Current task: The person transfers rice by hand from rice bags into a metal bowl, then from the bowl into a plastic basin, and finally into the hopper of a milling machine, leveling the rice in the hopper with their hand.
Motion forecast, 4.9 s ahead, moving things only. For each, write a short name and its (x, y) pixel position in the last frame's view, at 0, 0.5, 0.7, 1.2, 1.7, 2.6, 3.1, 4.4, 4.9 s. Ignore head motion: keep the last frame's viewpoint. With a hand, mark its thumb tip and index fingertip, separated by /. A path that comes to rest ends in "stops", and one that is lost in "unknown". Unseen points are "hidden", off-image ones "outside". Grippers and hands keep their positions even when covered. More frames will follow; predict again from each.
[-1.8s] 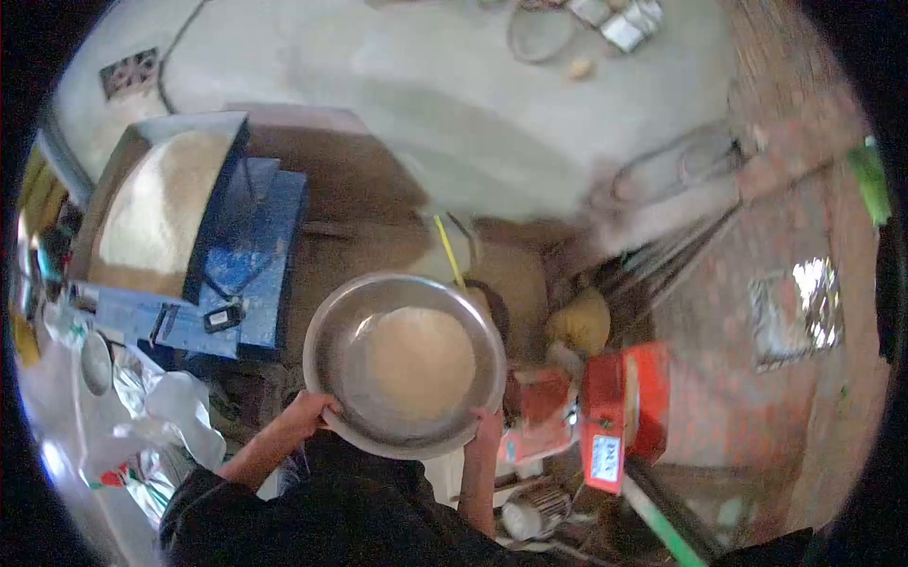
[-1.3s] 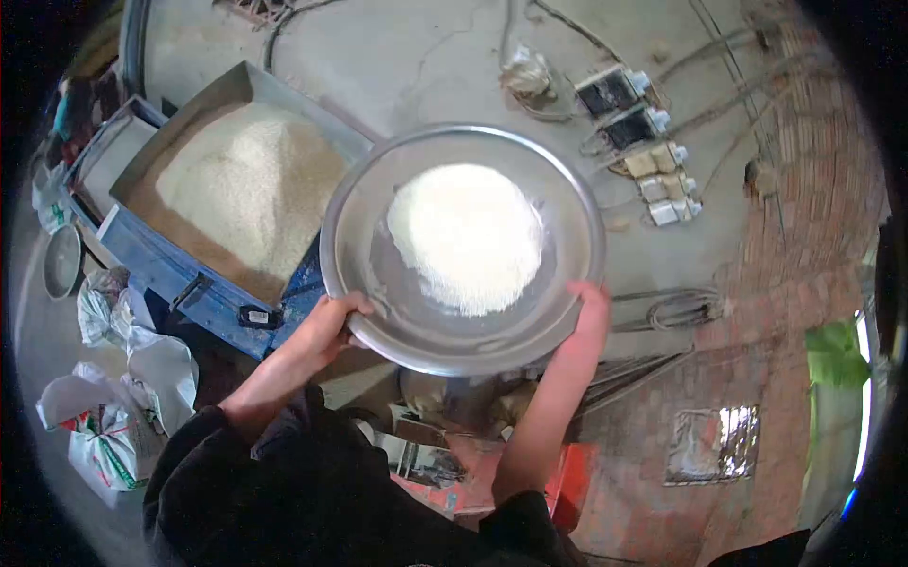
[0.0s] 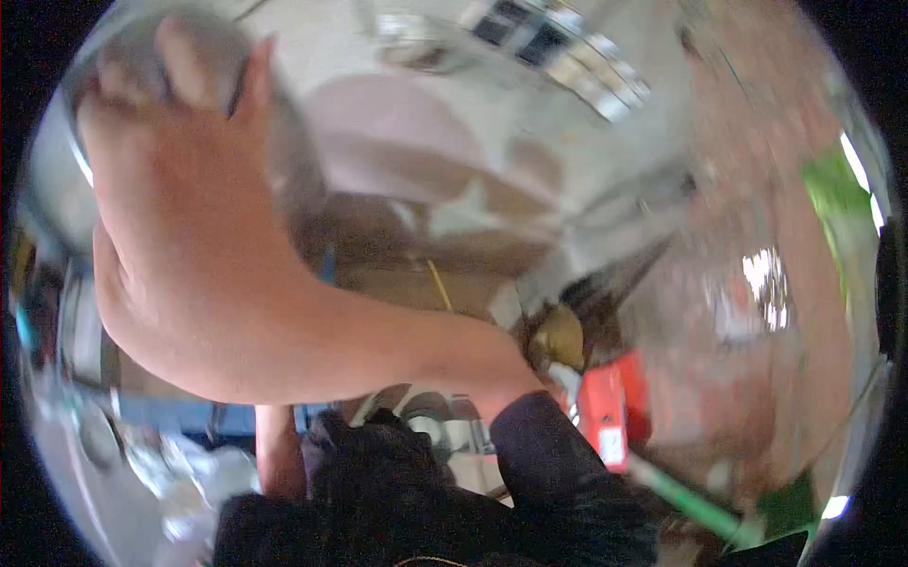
stainless steel bowl: (213, 106) (439, 211) (486, 239) (492, 286) (504, 300) (491, 296) (485, 294) (485, 304) (453, 342)
left hand: (269, 296)/(280, 277) (334, 282)/(318, 266) (410, 263)/(398, 264) (469, 281)/(464, 287) (483, 291)/(481, 290) (473, 287)/(469, 286) (463, 287)/(463, 284) (471, 280)/(464, 281) (447, 311)/(443, 312)
right hand: (124, 207)/(107, 122) (516, 236)/(518, 209) (523, 271)/(526, 267) (517, 336)/(505, 340) (470, 363)/(477, 371) (467, 359)/(468, 370) (457, 364)/(460, 371) (466, 348)/(467, 352) (432, 381)/(427, 378)

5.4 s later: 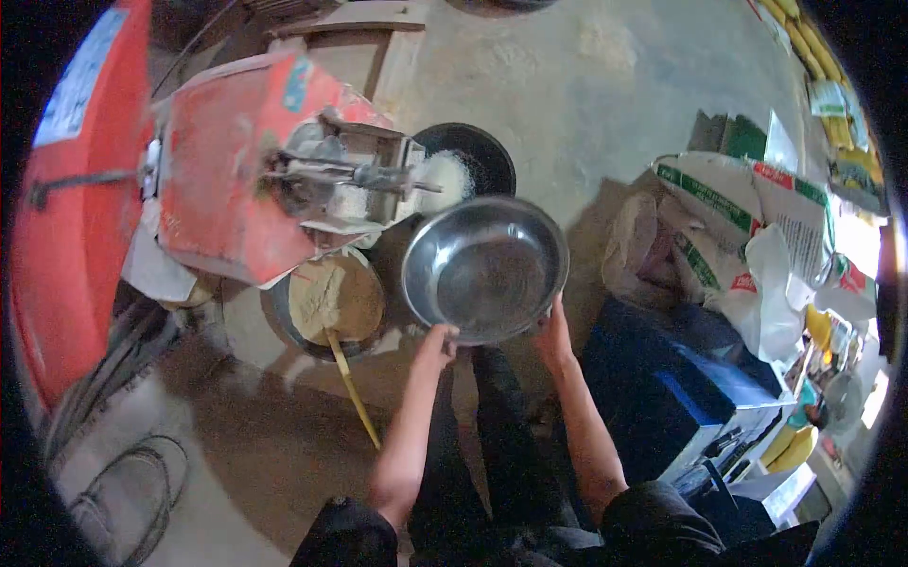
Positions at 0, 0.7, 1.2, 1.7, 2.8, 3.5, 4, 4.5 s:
stainless steel bowl: (485, 271) (464, 195) (475, 192) (471, 173) (460, 174) stops
black plastic basin: (461, 167) (482, 192) (495, 208) (541, 287) (604, 423) hidden hidden hidden
left hand: (451, 327)/(448, 329) (436, 261)/(432, 262) (426, 254)/(428, 253) (437, 225)/(435, 228) (636, 350)/(638, 311) unknown
right hand: (560, 293)/(539, 288) (504, 229)/(508, 231) (483, 239)/(483, 243) (527, 343)/(525, 346) (542, 522)/(542, 507) unknown

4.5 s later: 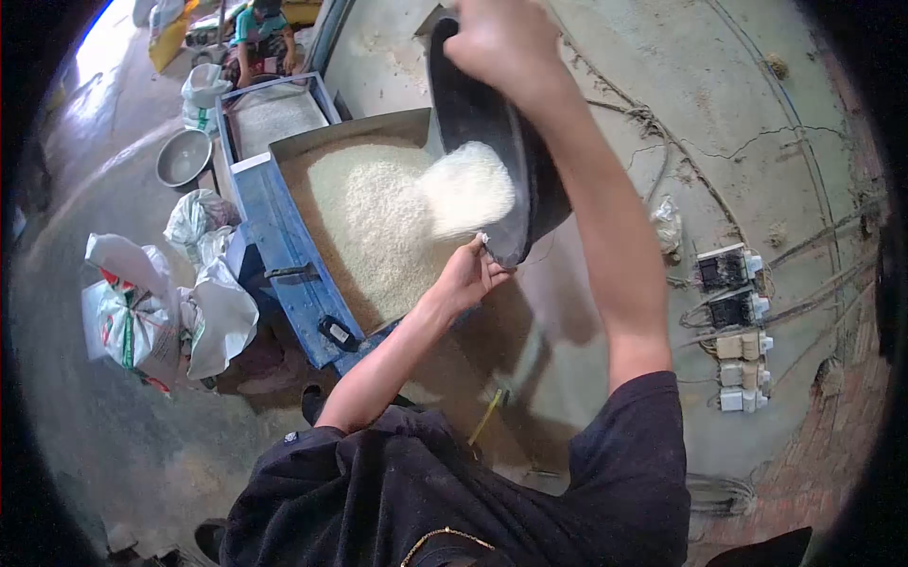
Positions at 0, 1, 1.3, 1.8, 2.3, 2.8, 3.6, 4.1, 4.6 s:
stainless steel bowl: (339, 484) (339, 484) (339, 484) (339, 484) (339, 484) (339, 484) (286, 496) (229, 500) (274, 545)
black plastic basin: (494, 149) (557, 304) (474, 452) (413, 536) (374, 501) (368, 503) (369, 507) (354, 488) (356, 483)
left hand: (484, 234)/(504, 238) (479, 199)/(469, 190) (500, 380)/(502, 345) (425, 494)/(442, 466) (377, 480)/(387, 465) (358, 483)/(362, 479) (372, 481)/(372, 479) (343, 460)/(343, 458) (325, 492)/(317, 482)
right hand: (469, 30)/(474, 24) (541, 375)/(541, 370) (409, 479)/(415, 474) (359, 564)/(359, 558) (300, 559)/(291, 551) (268, 478)/(264, 474) (242, 476)/(238, 470) (183, 457)/(183, 453) (212, 499)/(211, 500)

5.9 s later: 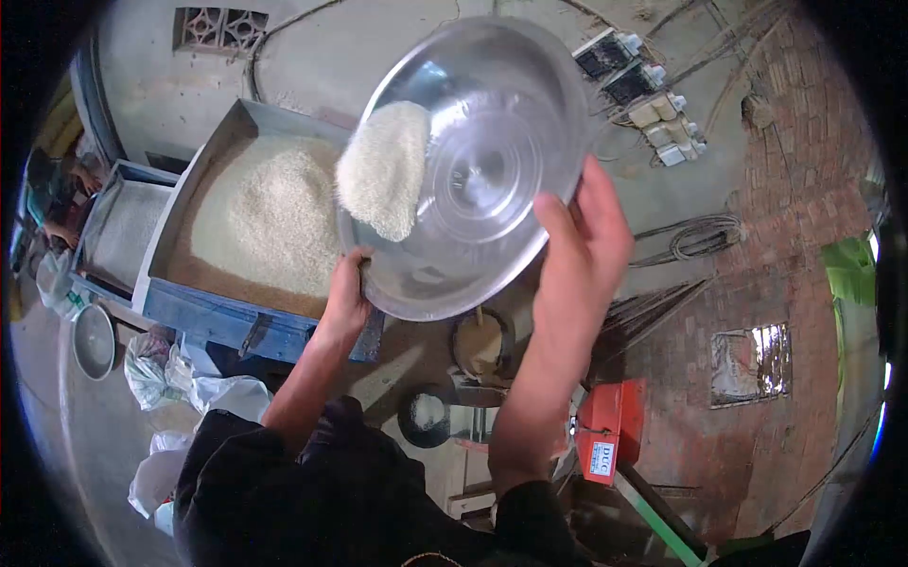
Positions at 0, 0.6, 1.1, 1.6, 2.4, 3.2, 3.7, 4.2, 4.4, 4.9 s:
stainless steel bowl: (465, 170) (344, 93) (446, 124) (522, 299) (465, 455) (435, 348) (440, 368) (430, 373) (431, 379) (449, 398)
left hand: (368, 251)/(376, 243) (347, 202)/(384, 195) (410, 211)/(410, 221) (378, 209)/(378, 197) (299, 188)/(306, 183) (326, 282)/(343, 257) (327, 274)/(345, 236) (343, 249)/(360, 229) (327, 213)/(343, 200) (264, 262)/(233, 191)
right hand: (549, 199)/(579, 155) (342, 160)/(318, 67) (576, 206)/(600, 170) (579, 357)/(603, 334) (500, 471)/(517, 456) (505, 396)/(518, 374) (497, 405)/(513, 375) (489, 404)/(501, 381) (493, 414)/(506, 392) (498, 424)/(509, 405)

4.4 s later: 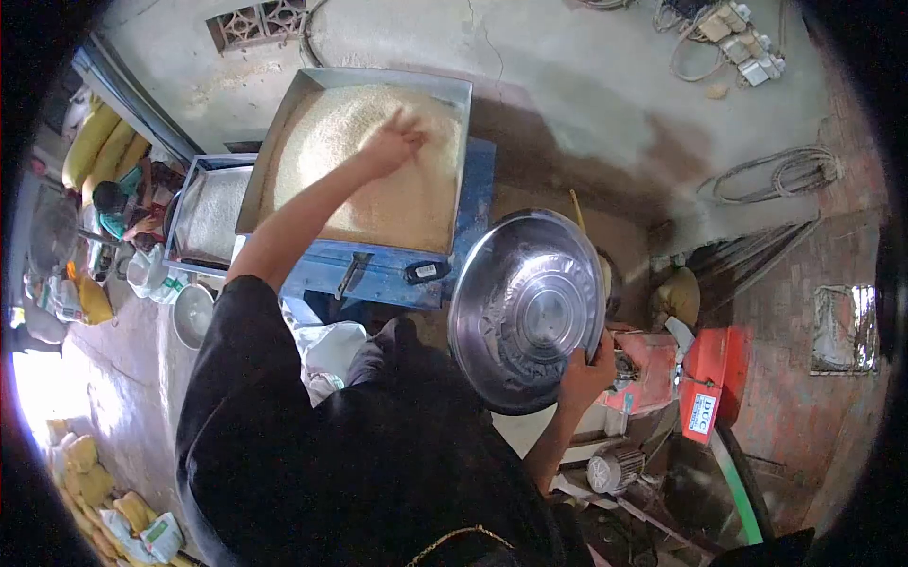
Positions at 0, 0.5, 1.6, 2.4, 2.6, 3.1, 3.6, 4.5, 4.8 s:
stainless steel bowl: (526, 312) (547, 331) (553, 298) (589, 311) (605, 341) (574, 413) (514, 430) (528, 371) (526, 379)
black plastic basin: (539, 357) (539, 357) (539, 357) (539, 357) (539, 357) (539, 357) (539, 357) (537, 331) (533, 340)
left hand: (406, 154)/(420, 140) (346, 206)/(306, 150) (349, 99)/(338, 92) (325, 113)/(337, 96) (352, 87)/(350, 73) (503, 161)/(500, 156) (558, 340)/(560, 336) (512, 337)/(507, 331) (507, 341)/(503, 333)
right hand: (583, 347)/(598, 322) (590, 359)/(603, 339) (598, 354)/(618, 328) (602, 356)/(628, 329) (601, 369)/(626, 341) (574, 429)/(592, 417) (521, 450)/(524, 455) (528, 401)/(526, 402) (526, 407)/(524, 406)

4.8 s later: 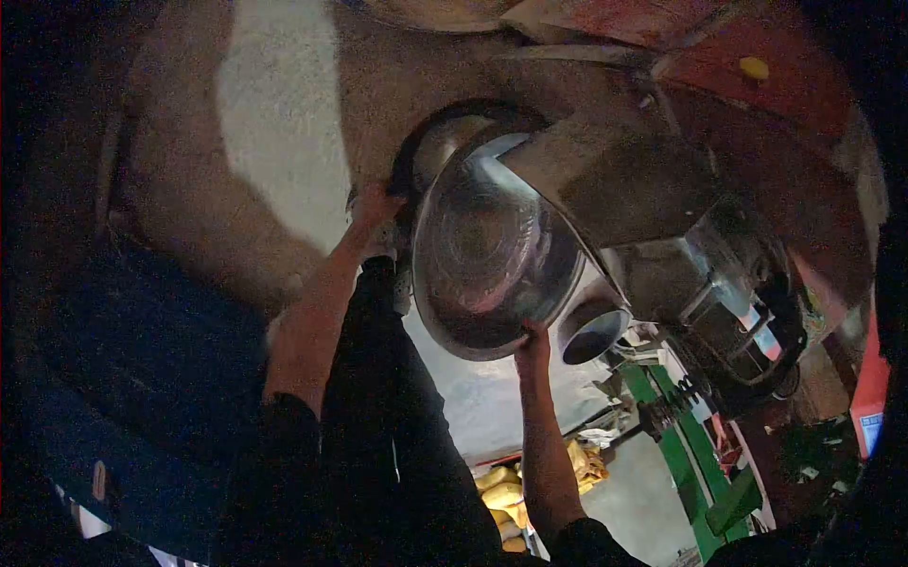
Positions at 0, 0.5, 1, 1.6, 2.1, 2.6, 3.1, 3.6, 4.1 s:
stainless steel bowl: (497, 244) (487, 203) outside stops
black plastic basin: (447, 142) (284, 213) (211, 360) outside hidden hidden hidden hidden hidden
left hand: (402, 197)/(386, 184) (256, 294)/(247, 283) (223, 406)/(215, 397) outside unknown
right hand: (530, 325)/(527, 311) (499, 284)/(501, 275) (484, 267)/(480, 266) outside unknown

